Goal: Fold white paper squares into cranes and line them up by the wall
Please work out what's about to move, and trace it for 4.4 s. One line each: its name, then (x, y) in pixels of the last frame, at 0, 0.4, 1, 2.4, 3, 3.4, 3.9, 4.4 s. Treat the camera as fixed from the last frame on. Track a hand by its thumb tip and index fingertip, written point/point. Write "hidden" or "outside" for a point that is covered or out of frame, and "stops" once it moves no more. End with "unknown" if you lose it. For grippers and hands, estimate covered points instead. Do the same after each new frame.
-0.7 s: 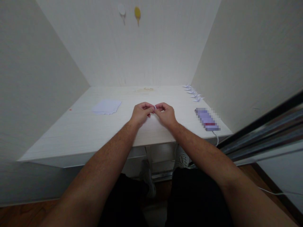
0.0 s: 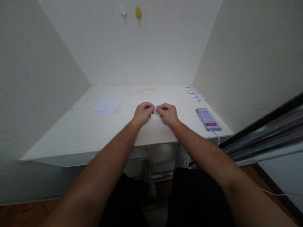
folded white paper: (156, 110) (156, 109) (155, 110) (156, 112) (156, 113) (150, 106) (153, 108) (155, 108)
left hand: (155, 109)/(154, 109) (155, 108)/(154, 109) (155, 108)/(154, 108) (153, 110)/(153, 108) (155, 111)/(156, 107) (150, 105)/(147, 103) (153, 108)/(151, 107) (155, 109)/(154, 107)

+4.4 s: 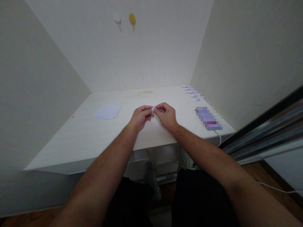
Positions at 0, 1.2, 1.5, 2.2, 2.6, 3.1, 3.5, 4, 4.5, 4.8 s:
left hand: (154, 112)/(153, 109) (156, 114)/(153, 111) (156, 114)/(153, 112) (156, 114)/(153, 111) (157, 113)/(154, 111) (158, 113)/(155, 112) (159, 116)/(156, 113) (159, 115)/(156, 115) (157, 112)/(157, 109) (155, 111)/(157, 109)

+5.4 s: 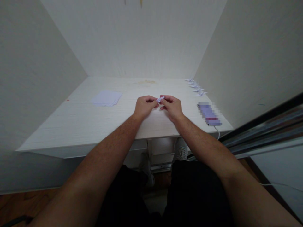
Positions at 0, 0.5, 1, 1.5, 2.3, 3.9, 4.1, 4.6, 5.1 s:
left hand: (158, 102)/(158, 101) (157, 102)/(158, 101) (158, 101)/(157, 101) (157, 103)/(157, 101) (159, 105)/(158, 102) (162, 105)/(158, 105) (161, 106)/(158, 106) stops

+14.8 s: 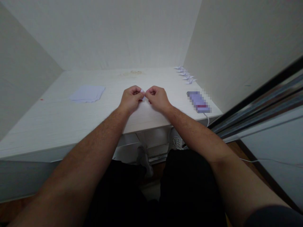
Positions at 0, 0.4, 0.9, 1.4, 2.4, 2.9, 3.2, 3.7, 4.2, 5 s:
left hand: (145, 95)/(141, 94) (145, 95)/(141, 95) (145, 95)/(142, 95) (145, 97)/(143, 97) (148, 99)/(146, 98) (146, 95)/(144, 95) (144, 93)/(142, 94) (145, 95)/(143, 94) (145, 95)/(142, 95) (145, 89)/(141, 95)
right hand: (144, 93)/(147, 95) (144, 94)/(146, 97) (143, 94)/(146, 97) (142, 95)/(147, 99) (147, 94)/(148, 97) (145, 91)/(147, 94) (143, 90)/(147, 91) (143, 85)/(148, 92) (143, 86)/(147, 92) (142, 89)/(147, 94)

